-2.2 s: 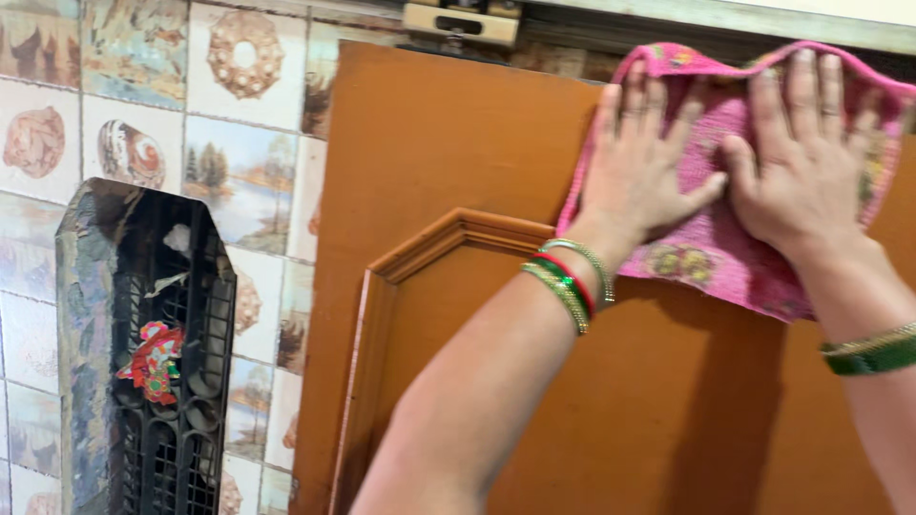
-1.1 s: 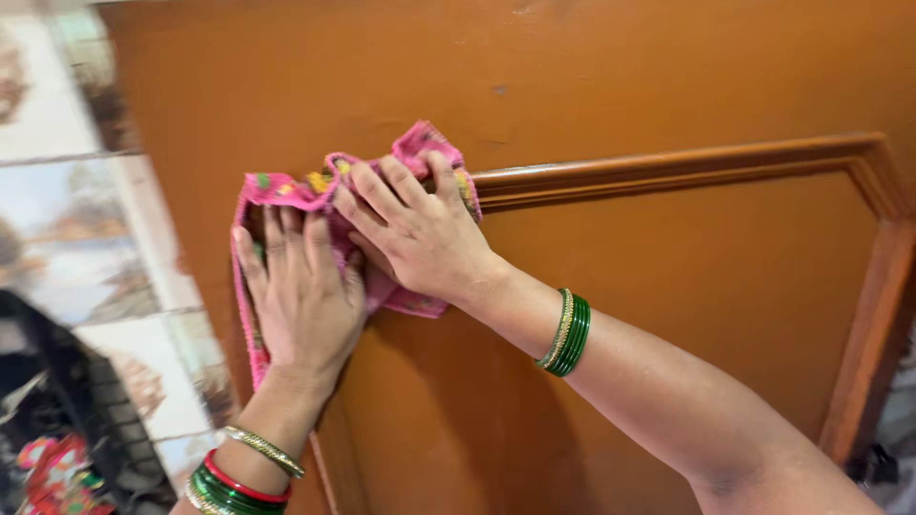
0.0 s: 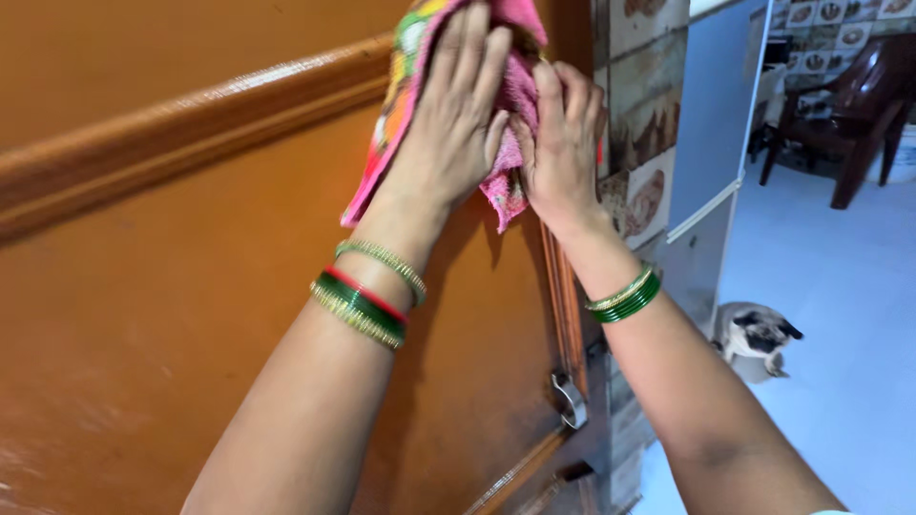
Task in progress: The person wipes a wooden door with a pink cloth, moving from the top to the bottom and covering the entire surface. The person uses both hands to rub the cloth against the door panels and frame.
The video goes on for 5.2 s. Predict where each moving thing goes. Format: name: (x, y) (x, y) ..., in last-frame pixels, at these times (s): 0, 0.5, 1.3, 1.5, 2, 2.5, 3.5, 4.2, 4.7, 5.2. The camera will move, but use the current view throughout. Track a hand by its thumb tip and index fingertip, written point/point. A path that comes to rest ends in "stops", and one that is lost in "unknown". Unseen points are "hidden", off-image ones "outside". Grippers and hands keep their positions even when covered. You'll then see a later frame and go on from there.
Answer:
pink patterned cloth: (479, 100) (467, 100) outside outside outside outside (180, 477) outside (363, 371) (451, 251)
left hand: (507, 117)/(494, 32) (489, 124)/(479, 15) outside outside outside outside outside/(163, 474) outside (362, 387)/(341, 354) (444, 218)/(414, 186)
right hand: (512, 117)/(540, 68) (505, 94)/(526, 24) outside outside outside outside unknown

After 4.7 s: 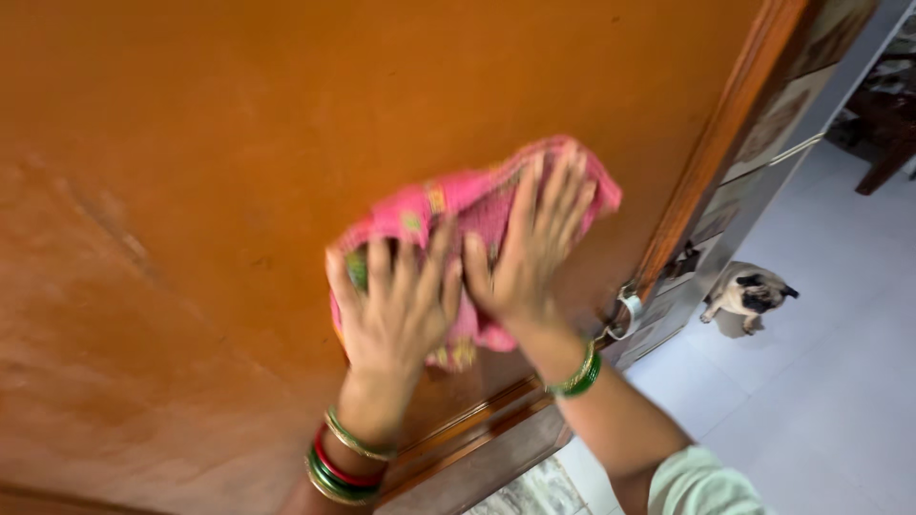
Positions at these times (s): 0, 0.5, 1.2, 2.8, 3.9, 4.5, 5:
pink patterned cloth: (465, 236) (583, 121) (537, 361) (672, 192) (563, 373) (371, 489) outside
left hand: (452, 255)/(440, 214) (612, 70)/(580, 19) (530, 394)/(534, 359) (694, 104)/(719, 56) (531, 419)/(543, 387) outside/(343, 500) outside
right hand: (471, 231)/(543, 159) (639, 32)/outside (553, 356)/(568, 329) (725, 69)/(722, 51) (543, 399)/(554, 382) (403, 495)/(389, 471) outside

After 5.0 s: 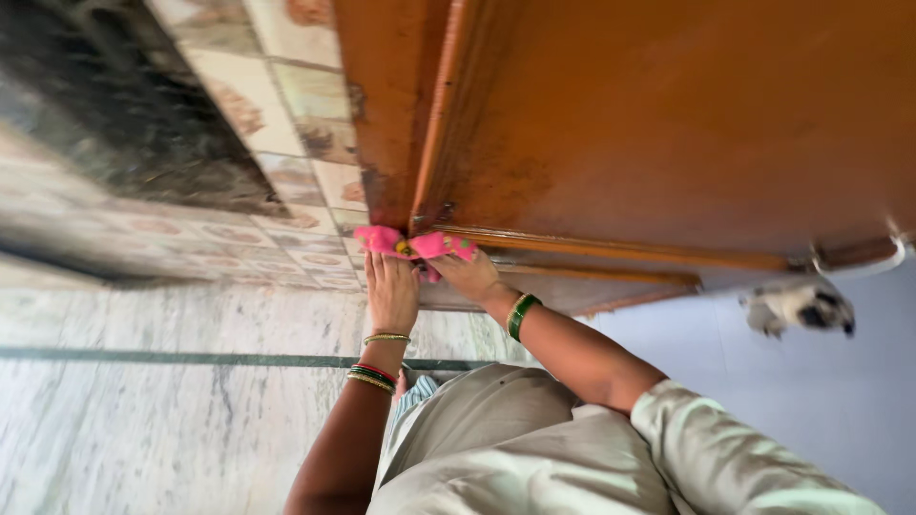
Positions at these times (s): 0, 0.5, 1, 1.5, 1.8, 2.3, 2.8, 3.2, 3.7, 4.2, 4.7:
pink patterned cloth: (412, 246) (459, 272) (563, 281) (650, 287) (645, 287) (512, 278) (457, 261) (579, 265) (696, 278) (672, 273) (704, 282)
left hand: (419, 272)/(401, 248) (456, 310)/(451, 277) (527, 308)/(544, 278) (616, 305)/(629, 285) (601, 300)/(618, 282) (465, 302)/(482, 272) (444, 298)/(424, 257) (527, 282)/(547, 249) (553, 313)/(580, 273) (572, 323)/(593, 271) (579, 321)/(596, 269)
right hand: (446, 266)/(423, 250) (493, 292)/(478, 271) (590, 294)/(583, 276) (661, 294)/(671, 278) (650, 299)/(666, 280) (524, 300)/(531, 268) (451, 288)/(476, 261) (541, 250)/(592, 247) (708, 265)/(719, 267) (692, 273)/(691, 273) (712, 272)/(700, 268)

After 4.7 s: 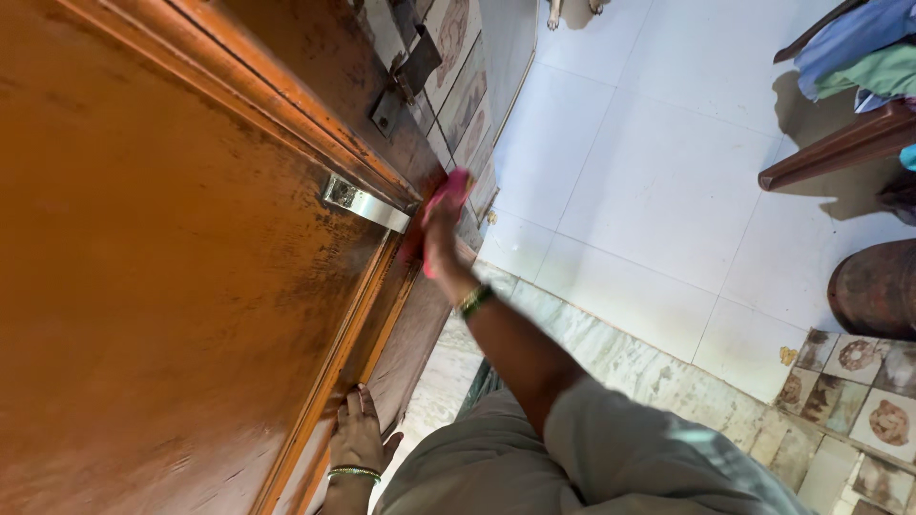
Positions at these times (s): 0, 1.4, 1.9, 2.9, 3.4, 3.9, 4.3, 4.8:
pink patterned cloth: (447, 207) (385, 283) (383, 301) (341, 333) (336, 322) (213, 428) outside outside
left hand: (401, 436)/(356, 385) (372, 398)/(342, 353) (382, 393)/(346, 353) (364, 437)/(324, 404) (363, 445)/(324, 408) outside outside outside
right hand: (435, 200)/(430, 199) (375, 295)/(384, 269) (375, 307)/(387, 268) (324, 384)/(339, 330) (315, 368)/(312, 276) (204, 495)/(157, 443) outside outside

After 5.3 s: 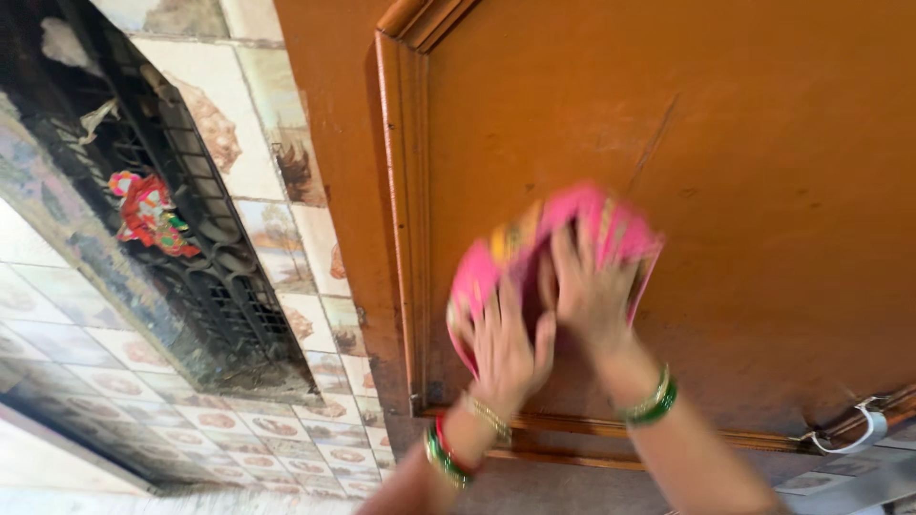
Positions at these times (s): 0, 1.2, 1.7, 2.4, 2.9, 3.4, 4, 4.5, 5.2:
pink patterned cloth: (551, 265) (434, 293) (423, 208) outside outside outside outside outside outside
left hand: (548, 319)/(501, 275) (431, 314)/(411, 272) (428, 241)/(388, 182) outside outside outside outside outside outside
right hand: (545, 256)/(562, 213) (423, 304)/(418, 254) (405, 209)/(382, 145) outside outside outside outside outside outside

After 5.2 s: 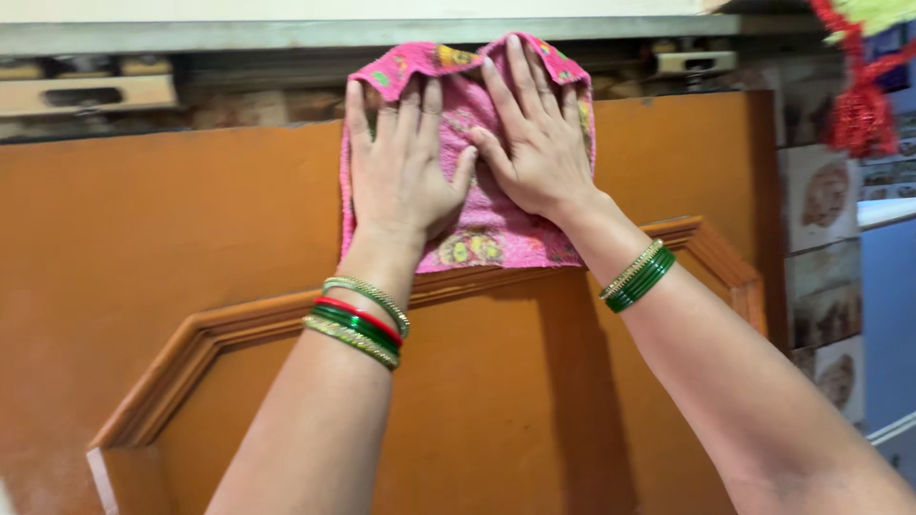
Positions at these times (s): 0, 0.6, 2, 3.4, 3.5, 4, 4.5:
pink patterned cloth: (467, 154) (116, 208) (316, 183) (650, 210) (640, 220) (413, 269) (164, 429)
left hand: (475, 149)/(428, 72) (101, 202)/outside (345, 192)/(294, 99) (668, 229)/(655, 146) (645, 241)/(642, 163) (415, 289)/(401, 224) (179, 433)/(137, 372)
right hand: (474, 133)/(490, 60) (68, 202)/(47, 99) (330, 153)/(317, 77) (664, 233)/(706, 148) (653, 246)/(687, 167) (448, 280)/(466, 228) (220, 440)/(233, 366)

